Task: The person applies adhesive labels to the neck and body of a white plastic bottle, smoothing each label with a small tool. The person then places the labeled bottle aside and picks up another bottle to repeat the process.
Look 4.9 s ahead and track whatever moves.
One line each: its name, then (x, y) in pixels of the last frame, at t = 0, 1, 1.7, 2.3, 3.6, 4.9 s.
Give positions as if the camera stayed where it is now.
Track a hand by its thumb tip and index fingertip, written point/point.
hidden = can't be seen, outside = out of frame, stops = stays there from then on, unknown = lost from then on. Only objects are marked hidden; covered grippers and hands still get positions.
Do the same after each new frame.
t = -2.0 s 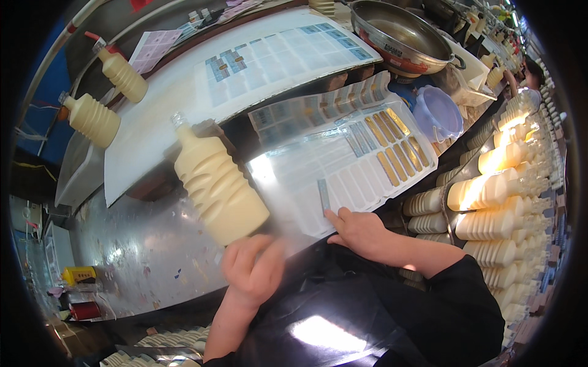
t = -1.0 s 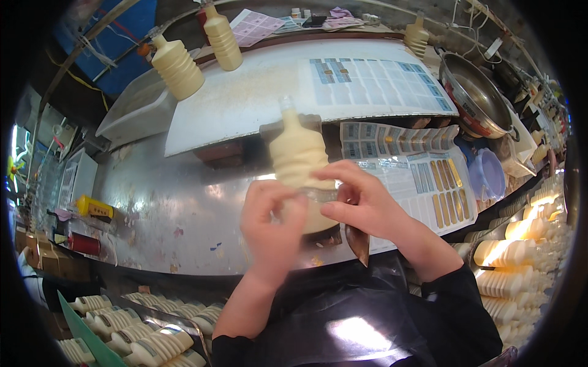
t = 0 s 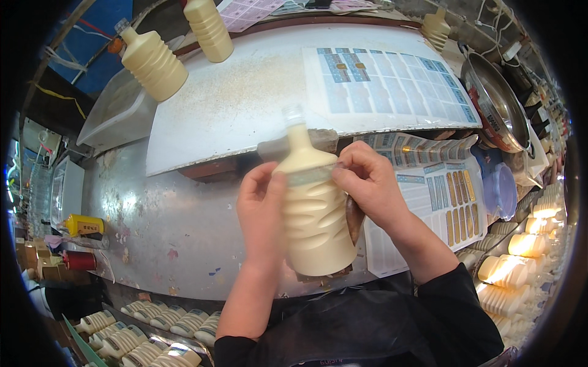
small brown scraper card: (355, 218) (354, 215) (350, 219) (360, 215) (355, 218) (371, 213)
blue patterned strip label: (308, 176) (304, 179) (301, 180) (301, 180) (305, 180) (324, 177)
left hand: (278, 172)/(275, 165) (274, 177)/(272, 166) (271, 177)/(268, 168) (278, 191)/(268, 169) (275, 177)/(280, 167) (304, 201)/(282, 176)
right hand: (336, 172)/(342, 177) (327, 164)/(323, 159) (322, 168)/(322, 160) (337, 164)/(323, 159) (324, 171)/(328, 161) (344, 170)/(336, 157)

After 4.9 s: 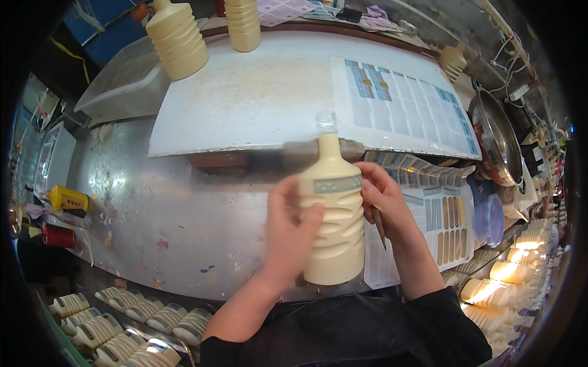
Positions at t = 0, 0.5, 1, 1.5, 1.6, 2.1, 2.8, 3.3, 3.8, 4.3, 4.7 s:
small brown scraper card: (379, 225) (371, 225) (368, 226) (377, 226) (376, 229) (372, 251) (361, 232) (366, 227) (359, 230) (360, 228) (335, 138)
blue patterned strip label: (337, 184) (332, 185) (329, 185) (332, 185) (332, 185) (316, 185) (313, 186) (316, 186) (312, 187) (316, 185) (306, 185)
left hand: (319, 206)/(297, 178) (309, 182)/(296, 169) (310, 179)/(300, 171) (291, 192)/(290, 177) (306, 201)/(293, 178) (302, 209)/(287, 179) (287, 184)/(286, 175) (291, 183)/(289, 173) (294, 185)/(288, 173) (293, 182)/(291, 173) (318, 201)/(290, 172)
right hand: (359, 181)/(350, 167) (351, 176)/(348, 167) (344, 178)/(348, 169) (365, 179)/(352, 174) (364, 185)/(348, 180) (360, 196)/(345, 180) (342, 178)/(345, 172) (348, 173)/(345, 168) (342, 177)/(342, 171) (346, 173)/(344, 168) (343, 152)/(349, 123)

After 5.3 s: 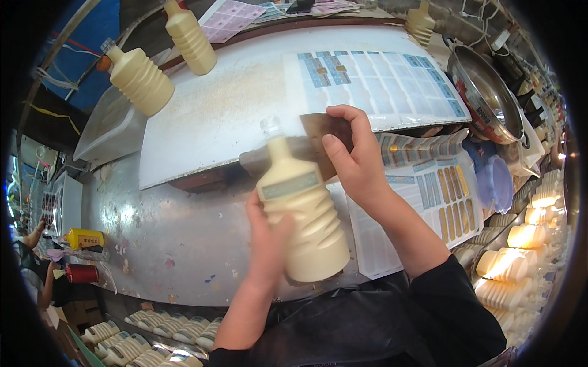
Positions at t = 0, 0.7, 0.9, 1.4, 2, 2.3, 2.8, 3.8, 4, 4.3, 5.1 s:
small brown scraper card: (323, 131) (280, 143) (260, 147) (288, 148) (317, 139) (319, 133) (314, 144) (313, 144) (317, 138) (356, 126) (412, 153)
blue patterned strip label: (290, 185) (290, 186) (291, 186) (294, 184) (299, 183) (295, 184) (291, 185) (297, 181) (292, 182) (288, 181) (275, 189)
left hand: (292, 215)/(261, 184) (324, 212)/(270, 185) (327, 212)/(271, 182) (313, 206)/(266, 183) (269, 188)/(269, 176) (268, 196)/(259, 179) (315, 240)/(269, 203) (300, 200)/(259, 178) (286, 195)/(261, 175) (299, 226)/(261, 190) (308, 252)/(258, 216)
right hand: (326, 139)/(328, 114) (285, 158)/(277, 128) (277, 165)/(266, 135) (296, 149)/(288, 124) (323, 140)/(322, 117) (326, 138)/(325, 112) (320, 141)/(320, 117) (319, 146)/(316, 121) (323, 144)/(323, 121) (363, 132)/(361, 108) (407, 117)/(403, 108)

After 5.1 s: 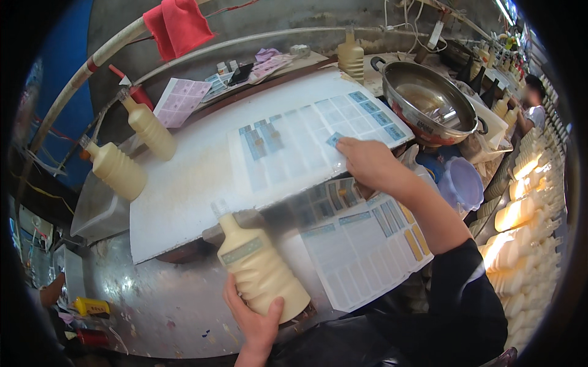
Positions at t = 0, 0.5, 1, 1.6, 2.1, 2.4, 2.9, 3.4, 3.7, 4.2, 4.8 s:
small brown scraper card: (364, 189) (352, 264) (338, 290) (322, 315) (329, 310) (326, 316) (326, 316) (323, 317) (324, 317) (307, 282) (293, 295)
blue patterned strip label: (242, 250) (245, 237) stops
blue rectangular label: (335, 140) (307, 237) (278, 298) (281, 298) stops
left hand: (279, 299)/(231, 275) (275, 309)/(243, 289) (271, 299)/(244, 284) (274, 303)/(242, 285) (266, 303)/(242, 284) (268, 307)/(241, 285) (275, 306)/(241, 284) (279, 305)/(241, 285) (279, 305)/(242, 285) (285, 305)/(243, 285) (248, 304)/(241, 284)
right hand: (350, 157)/(347, 150) (325, 236)/(320, 233) (308, 305)/(293, 303) (291, 298)/(300, 264) (295, 291)/(298, 264) (295, 297)/(294, 264) (293, 299)/(293, 266) (292, 300)/(294, 267) (291, 299)/(293, 265) (302, 278)/(296, 264) (294, 312)/(285, 300)

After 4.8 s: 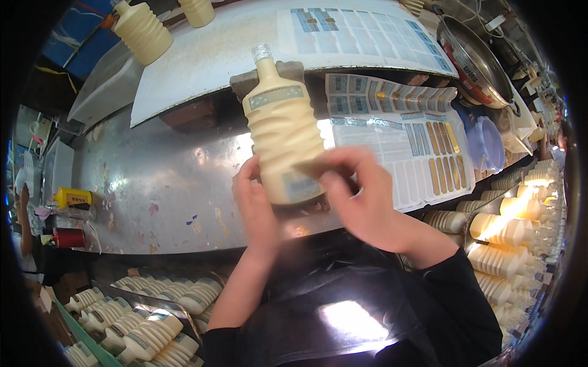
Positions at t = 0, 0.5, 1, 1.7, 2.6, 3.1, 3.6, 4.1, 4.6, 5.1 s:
cream ribbed plastic bottle: (286, 137) (284, 136) (288, 133) (283, 135) (290, 135) (296, 128) (108, 296) hidden outside outside
small brown scraper card: (322, 171) (318, 170) (316, 174) (314, 179) (313, 191) (313, 198) (322, 147) (254, 116) (265, 120) (262, 141)
blue patterned strip label: (276, 96) (277, 97) (278, 95) (275, 97) (282, 97) (286, 105) outside hidden hidden hidden
blue rectangular label: (300, 183) (305, 187) (302, 178) hidden (299, 179) (313, 183) (173, 341) outside outside hidden
left hand: (258, 181)/(253, 159) (281, 175)/(256, 156) (253, 169)/(258, 157) (286, 173)/(254, 152) (258, 80)/(249, 58) (262, 55)/(249, 52) unknown
right hand: (317, 195)/(312, 174) (325, 177)/(324, 155) (295, 230)/(285, 217) (318, 180)/(331, 159) (297, 235)/(281, 217) (336, 202)/(326, 202) (328, 146)/(321, 126) (255, 108)/(245, 95) (261, 115)/(253, 102) (268, 138)/(260, 126)

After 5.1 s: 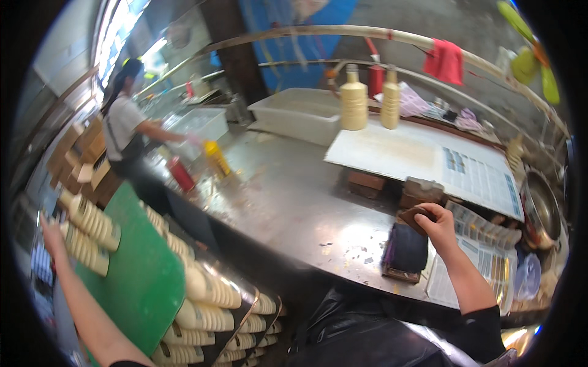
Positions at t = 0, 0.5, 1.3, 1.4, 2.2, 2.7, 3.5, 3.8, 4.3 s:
cream ribbed plastic bottle: (354, 104) (354, 104) (361, 109) (365, 109) (413, 227) (406, 230) (405, 228) stops
small brown scraper card: (413, 218) (435, 239) (454, 249) (455, 249) (429, 269) (450, 313) (454, 312) (456, 312) (456, 325)
blue patterned strip label: hidden hidden hidden hidden hidden hidden hidden (482, 265) (476, 275)
left hand: (52, 217)/(41, 207) (211, 51)/(198, 36) (364, 79)/(357, 79) (367, 78)/(361, 80) (426, 233)/(411, 196) (419, 238)/(404, 201) (413, 243)/(402, 211) (416, 240)/(403, 208) (414, 238)/(402, 209)
right hand: (418, 218)/(416, 210) (438, 237)/(436, 224) (460, 253)/(461, 237) (461, 253)/(461, 237) (427, 237)/(436, 225) (456, 294)/(457, 290) (447, 293)/(450, 281) (465, 294)/(471, 281) (468, 309)/(473, 297)

